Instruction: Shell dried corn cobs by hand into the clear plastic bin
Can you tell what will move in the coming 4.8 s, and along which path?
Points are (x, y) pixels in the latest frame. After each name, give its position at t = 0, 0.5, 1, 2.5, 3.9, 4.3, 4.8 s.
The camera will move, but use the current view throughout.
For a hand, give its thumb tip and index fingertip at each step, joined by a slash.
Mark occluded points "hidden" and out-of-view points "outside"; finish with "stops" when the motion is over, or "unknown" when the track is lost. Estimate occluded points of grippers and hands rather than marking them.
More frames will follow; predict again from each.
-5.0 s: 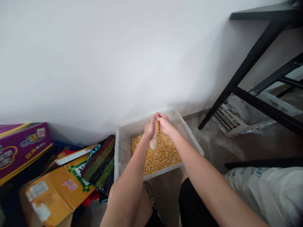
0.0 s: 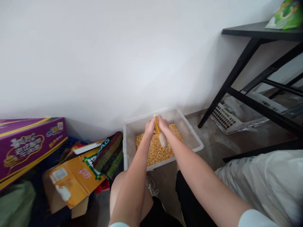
partly shelled corn cob: (160, 132) (156, 133) (156, 131) (156, 130) (153, 128) (151, 123) (154, 128)
left hand: (157, 118)/(157, 121) (154, 118)/(154, 123) (155, 117)/(156, 123) (150, 112)/(152, 118) (143, 112)/(146, 117) stops

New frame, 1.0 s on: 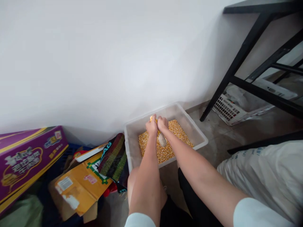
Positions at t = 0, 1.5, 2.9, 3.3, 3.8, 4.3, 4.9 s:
partly shelled corn cob: (158, 131) (158, 129) (154, 128) (152, 123) (155, 128) (150, 124) (157, 122)
left hand: (155, 116)/(157, 122) (149, 111)/(152, 117) (142, 112)/(146, 117) (142, 112)/(145, 116) (143, 113)/(145, 117) (136, 113)/(139, 116) (147, 115)/(145, 109)
right hand: (160, 117)/(158, 121) (155, 119)/(154, 124) (152, 115)/(152, 122) (149, 114)/(151, 121) (150, 115)/(150, 123) (149, 116)/(151, 123) (158, 128)/(156, 127)

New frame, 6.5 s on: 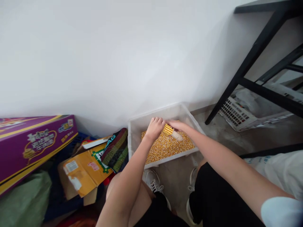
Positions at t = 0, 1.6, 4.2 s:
partly shelled corn cob: (169, 130) (158, 127) (161, 124)
left hand: (162, 125)/(164, 125) (155, 109)/(154, 112) (156, 107)/(155, 111)

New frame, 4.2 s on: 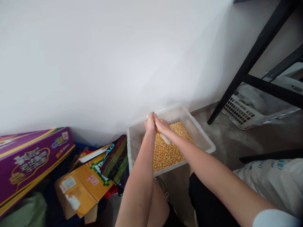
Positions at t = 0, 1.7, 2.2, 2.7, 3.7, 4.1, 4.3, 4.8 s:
partly shelled corn cob: (161, 131) (163, 132) (161, 133) (160, 123) (156, 125) (156, 128) (157, 129) (159, 125)
left hand: (154, 113)/(154, 117) (155, 112)/(158, 117) (152, 113)/(155, 119) (166, 131)/(162, 120) (158, 133)/(156, 126) (162, 135)/(159, 130) (163, 133)/(159, 128) (162, 129)/(159, 125)
right hand: (155, 115)/(155, 124) (159, 112)/(157, 120) (158, 109)/(156, 117) (169, 104)/(161, 112) (164, 106)/(160, 113) (162, 106)/(160, 115) (161, 108)/(158, 116) (165, 105)/(163, 116)

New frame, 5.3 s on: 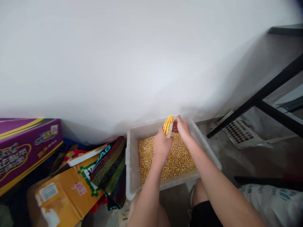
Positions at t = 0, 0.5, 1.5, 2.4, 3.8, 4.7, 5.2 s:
partly shelled corn cob: (167, 132) (172, 131) stops
left hand: (169, 138)/(166, 132) (177, 139)/(172, 133) (175, 141)/(172, 132) (176, 137)/(171, 123) (177, 138)/(175, 129) (180, 138)/(171, 126) (180, 141)/(174, 131)

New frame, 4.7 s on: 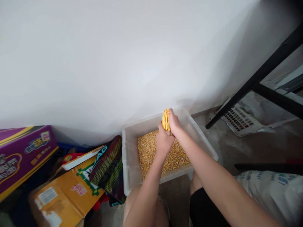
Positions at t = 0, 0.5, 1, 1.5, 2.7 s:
partly shelled corn cob: (166, 125) (166, 126) (160, 124) (162, 123) (163, 122)
left hand: (172, 133)/(162, 121) (173, 136)/(166, 126) (167, 132)/(159, 123) (169, 132)/(162, 124) (168, 133)/(160, 119)

